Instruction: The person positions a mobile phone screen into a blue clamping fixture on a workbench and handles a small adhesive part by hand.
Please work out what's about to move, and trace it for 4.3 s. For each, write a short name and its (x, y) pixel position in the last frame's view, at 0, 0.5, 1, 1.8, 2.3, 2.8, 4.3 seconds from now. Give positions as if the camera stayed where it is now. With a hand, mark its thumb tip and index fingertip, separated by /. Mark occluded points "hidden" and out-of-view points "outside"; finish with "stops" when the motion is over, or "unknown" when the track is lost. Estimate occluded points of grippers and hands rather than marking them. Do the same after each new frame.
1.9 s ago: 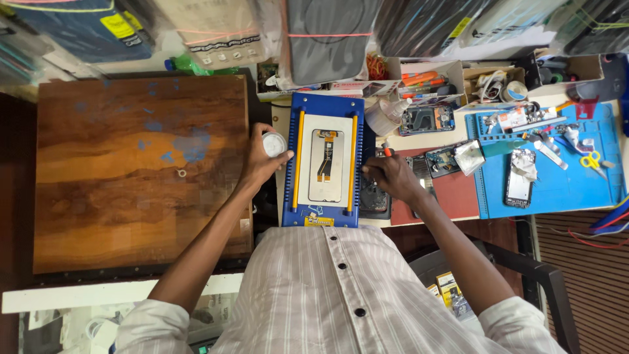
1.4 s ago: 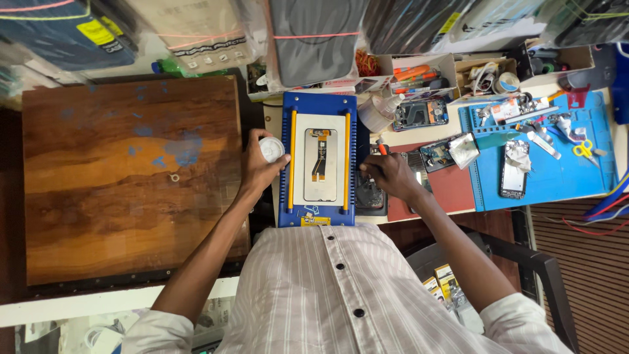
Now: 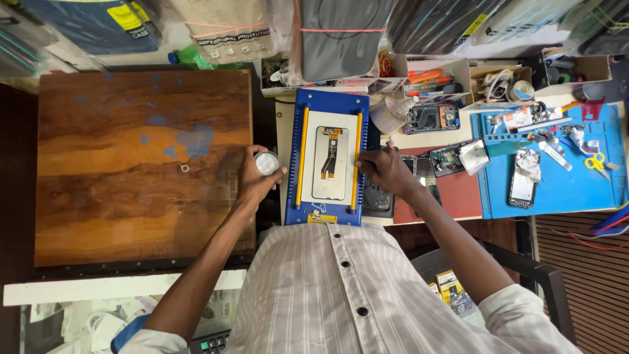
small round white wire spool: (266, 163) (279, 145) (271, 156) (282, 144) (275, 156) (257, 167) (254, 171)
left hand: (285, 170)/(267, 152) (296, 153)/(278, 135) (288, 163)/(270, 144) (301, 153)/(282, 133) (292, 162)/(274, 145) (275, 171)/(255, 156) (272, 177)/(252, 160)
right hand: (359, 163)/(361, 163) (373, 176)/(373, 174) (364, 167)/(369, 169) (377, 178)/(377, 175) (368, 175)/(369, 174) (352, 166)/(354, 165) (350, 167)/(353, 167)

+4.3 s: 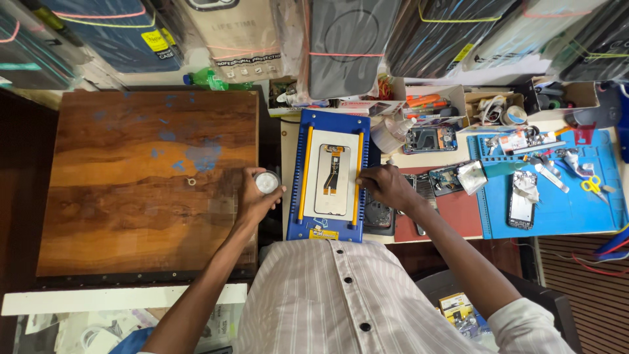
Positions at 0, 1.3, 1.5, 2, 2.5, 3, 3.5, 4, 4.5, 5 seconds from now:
small round white wire spool: (266, 182) (282, 163) (270, 169) (266, 172) (290, 164) (268, 182) (267, 177) (290, 165) (267, 182) (264, 180)
left hand: (283, 188)/(264, 171) (297, 169)/(279, 150) (286, 176)/(267, 159) (282, 178)/(264, 163) (305, 172)/(288, 156) (285, 187)/(264, 173) (284, 180)/(263, 168) (306, 173)/(287, 157) (284, 187)/(262, 174) (281, 185)/(260, 172)
right hand: (360, 181)/(362, 181) (372, 185)/(378, 189) (363, 179)/(370, 182) (359, 185)/(360, 184) (376, 205)/(379, 206) (359, 187)/(364, 188) (360, 190)/(363, 190) (376, 210)/(381, 212) (361, 187)/(365, 188) (358, 191)/(360, 189)

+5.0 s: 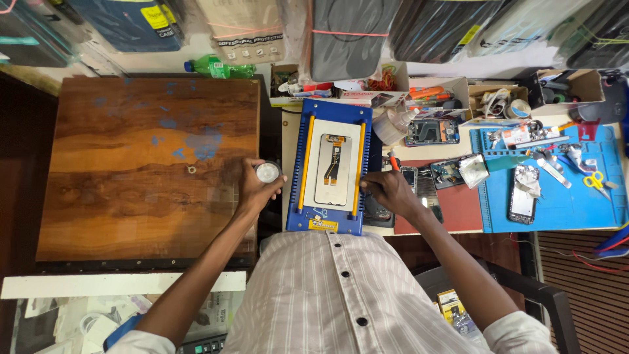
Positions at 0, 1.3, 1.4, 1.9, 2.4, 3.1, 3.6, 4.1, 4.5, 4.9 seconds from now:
small round white wire spool: (267, 172) (254, 187) (244, 188) (247, 166) (283, 160) (305, 148) (299, 132) stops
left hand: (285, 178)/(263, 164) (274, 190)/(252, 179) (265, 191)/(241, 178) (259, 171)/(247, 154) (292, 166)/(281, 140) (317, 152)/(319, 135) (314, 138)/(310, 120) (312, 141)/(300, 118) stops
right hand: (363, 184)/(364, 182) (305, 187)/(310, 179) (295, 193)/(294, 189) (306, 173)/(295, 137) (319, 183)/(315, 191) (361, 132)/(351, 135) (363, 151)/(354, 147) (353, 134)/(358, 134) stops

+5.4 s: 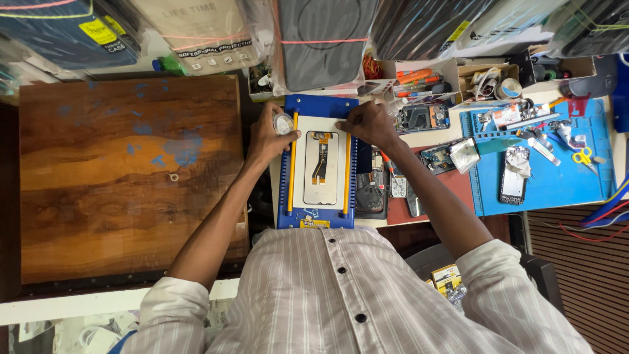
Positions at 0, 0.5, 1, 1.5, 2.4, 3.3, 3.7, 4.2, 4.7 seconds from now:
small round white wire spool: (282, 124) (284, 127) (284, 141) (286, 145) (283, 148) (273, 162) (273, 167) (280, 168) (279, 171)
left hand: (299, 133)/(281, 115) (302, 134)/(292, 122) (305, 155)/(291, 137) (304, 158)/(292, 139) (300, 158)/(287, 142) (289, 170)/(277, 158) (290, 172)/(280, 157) (294, 175)/(283, 156) (291, 175)/(278, 159)
right hand: (339, 126)/(351, 127) (351, 142)/(362, 149) (351, 155)/(360, 164) (353, 163)/(361, 172) (358, 169)/(359, 174) (354, 176)/(358, 183) (339, 216)/(357, 155) (334, 233)/(330, 175) (341, 234)/(330, 180)

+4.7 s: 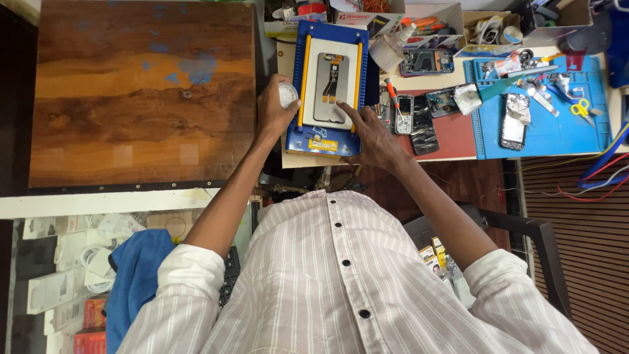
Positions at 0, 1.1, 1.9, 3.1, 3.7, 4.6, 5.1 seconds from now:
small round white wire spool: (287, 95) (283, 59) (278, 67) (282, 74) (287, 63) (277, 78) (300, 65)
left hand: (299, 102)/(287, 82) (301, 78)/(290, 53) (297, 85)/(285, 61) (299, 87)/(285, 64) (308, 73)/(301, 58) (297, 88)/(283, 74) (315, 81)/(311, 58)
right hand: (348, 163)/(340, 101) (382, 103)/(377, 103) (391, 60)/(390, 65) (368, 74)/(364, 74) (378, 95)/(373, 86) (367, 86)/(365, 83) (386, 101)/(385, 100)

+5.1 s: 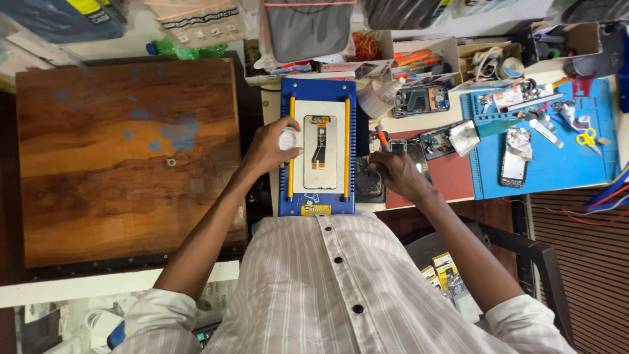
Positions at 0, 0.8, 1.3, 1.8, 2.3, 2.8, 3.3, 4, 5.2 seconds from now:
small round white wire spool: (287, 139) (263, 159) (273, 142) (276, 151) (262, 162) (283, 138) (281, 147) (260, 155) (257, 148)
left hand: (302, 152)/(297, 131) (282, 167)/(274, 157) (289, 150)/(283, 137) (290, 159)/(285, 148) (279, 167)/(270, 158) (298, 145)/(290, 132) (296, 152)/(286, 140) (277, 158)/(266, 148) (273, 151)/(264, 139)
right hand: (375, 164)/(373, 163) (351, 153)/(352, 151) (361, 167)/(364, 166) (363, 165)/(365, 165) (352, 161)/(353, 161) (369, 182)/(371, 183) (379, 143)/(373, 141) (353, 136)/(349, 138) (388, 124)/(381, 127)

